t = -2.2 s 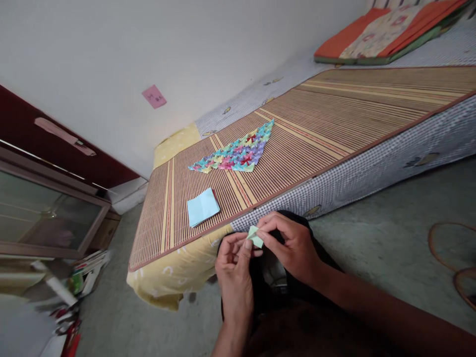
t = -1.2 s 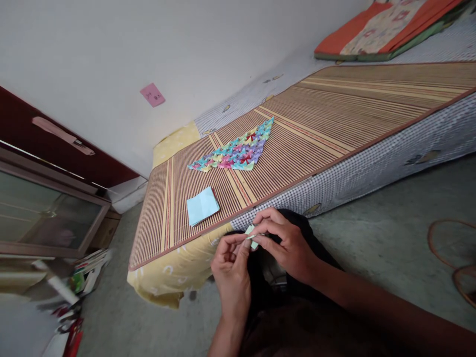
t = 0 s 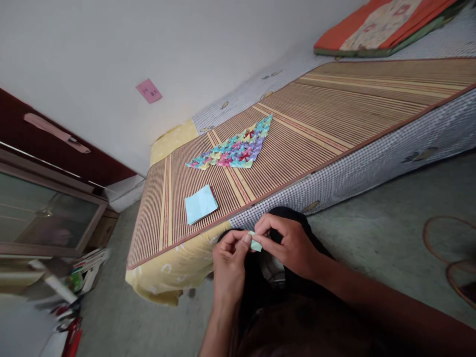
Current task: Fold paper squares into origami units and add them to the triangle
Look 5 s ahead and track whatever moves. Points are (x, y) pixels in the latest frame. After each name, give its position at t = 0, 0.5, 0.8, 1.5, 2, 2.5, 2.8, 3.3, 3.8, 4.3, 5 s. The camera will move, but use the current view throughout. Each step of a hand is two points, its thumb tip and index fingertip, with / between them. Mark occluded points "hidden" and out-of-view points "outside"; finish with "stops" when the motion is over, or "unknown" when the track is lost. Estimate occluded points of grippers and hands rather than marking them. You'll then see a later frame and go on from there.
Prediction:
light green origami unit: (255, 242) (258, 242) (255, 231) (249, 232) (250, 233) (251, 235) (252, 232) (252, 232) (250, 234) (252, 233) (249, 237)
left hand: (252, 233)/(254, 238) (256, 237)/(253, 243) (252, 234)/(248, 238) (249, 235)/(248, 231) (248, 239)/(251, 238) (247, 238)/(248, 240) (248, 234)/(246, 232) (249, 234)/(252, 237) (243, 232)/(253, 245) (247, 235)/(253, 242) (248, 236)/(252, 246)
right hand: (256, 234)/(260, 239) (258, 232)/(264, 240) (253, 239)/(269, 248) (258, 232)/(258, 239) (259, 237)/(256, 243) (255, 236)/(261, 242) (257, 234)/(264, 240) (258, 234)/(263, 242) (254, 236)/(261, 242) (253, 236)/(259, 238) (255, 238)/(260, 251)

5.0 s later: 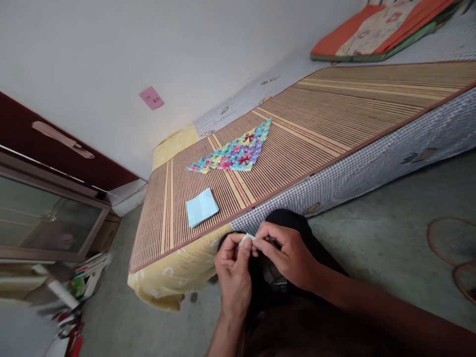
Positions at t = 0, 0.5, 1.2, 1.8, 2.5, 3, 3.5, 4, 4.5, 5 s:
light green origami unit: (250, 238) (251, 235) (252, 241) (257, 240) (258, 250) (256, 249) stops
left hand: (249, 237)/(253, 247) (245, 237)/(253, 238) (254, 242)/(259, 249) (249, 243)/(250, 243) (255, 244)/(252, 249) (250, 243)/(248, 248) (246, 240)/(251, 243) (255, 242)/(254, 233) (254, 240)/(253, 232) (252, 244)/(249, 231)

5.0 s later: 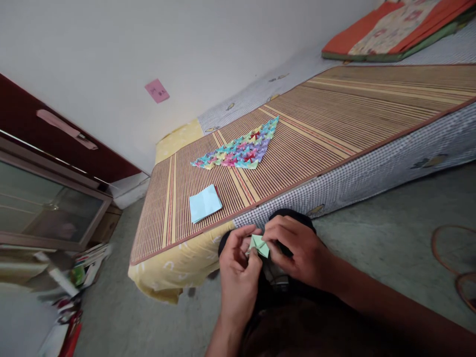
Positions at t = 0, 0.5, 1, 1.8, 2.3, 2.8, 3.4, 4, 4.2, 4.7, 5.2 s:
light green origami unit: (259, 246) (254, 246) (258, 248) (264, 249) (264, 247) (264, 245) (260, 243) (259, 245) (260, 245) (262, 244) (260, 235)
left hand: (257, 242)/(255, 229) (255, 252)/(254, 228) (254, 243)/(252, 235) (264, 243)/(259, 246) (269, 246)/(259, 245) (268, 247)/(261, 254) (254, 249)/(258, 251) (252, 249)/(256, 248) (254, 248)/(257, 245) (262, 241)/(261, 245) (260, 242)/(247, 233)
right hand: (269, 239)/(267, 247) (267, 243)/(260, 246) (267, 245)/(263, 251) (267, 238)/(268, 245) (269, 238)/(266, 242) (269, 239)/(266, 244) (274, 240)/(272, 242) (272, 239)/(272, 248) (272, 239)/(272, 248) (265, 237)/(262, 234) (264, 228)/(267, 230)

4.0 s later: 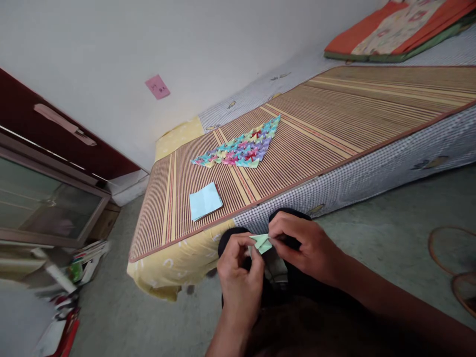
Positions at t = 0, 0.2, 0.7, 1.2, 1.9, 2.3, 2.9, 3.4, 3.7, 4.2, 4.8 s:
light green origami unit: (261, 243) (262, 243) (264, 242) (262, 233) (257, 244) (254, 243) (259, 249) (260, 249) (258, 246) (257, 244) (259, 242)
left hand: (254, 247)/(258, 246) (256, 246)/(259, 243) (264, 239)/(263, 243) (262, 240)/(249, 231) (261, 241)/(252, 245) (252, 238)/(253, 244) (252, 245)/(262, 245) (255, 245)/(262, 248) (251, 240)/(255, 244) (251, 243)/(257, 243) (256, 243)/(259, 242)
right hand: (274, 237)/(274, 246) (274, 238)/(274, 246) (267, 236)/(263, 232) (266, 226)/(269, 228) (265, 235)/(264, 239) (265, 238)/(266, 244) (269, 242)/(267, 251) (272, 240)/(273, 250) (275, 240)/(275, 249) (267, 240)/(267, 249) (267, 240)/(264, 244)

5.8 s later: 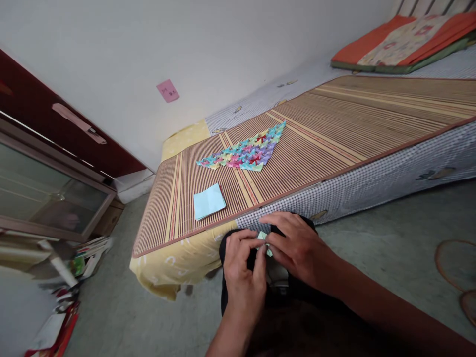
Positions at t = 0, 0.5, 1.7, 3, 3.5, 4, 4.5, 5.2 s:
light green origami unit: (265, 242) (262, 240) (264, 241) (265, 240) (259, 236) (255, 235) (251, 223) (232, 197)
left hand: (262, 247)/(267, 244) (266, 241)/(265, 232) (265, 240)/(264, 225) (262, 236)/(266, 227) (251, 230)/(255, 222) (240, 227)/(250, 219) (245, 225)/(243, 221) (226, 197)/(225, 200)
right hand: (272, 242)/(267, 246) (271, 241)/(265, 243) (269, 239)/(267, 239) (268, 235)/(266, 243) (262, 236)/(255, 235) (263, 224)/(271, 231) (264, 214)/(267, 223) (243, 193)/(249, 199)

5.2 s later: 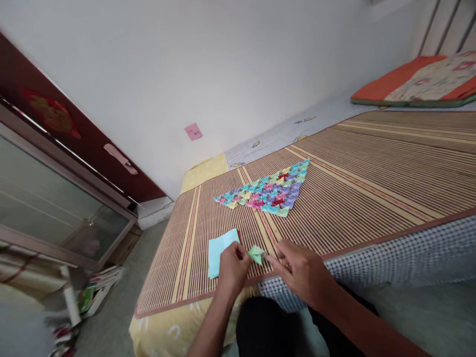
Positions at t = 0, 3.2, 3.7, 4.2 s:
light green origami unit: (257, 255) (239, 206) stops
left hand: (248, 250)/(247, 255) (241, 212)/(239, 207) (241, 212)/(239, 207) (231, 210)/(231, 206)

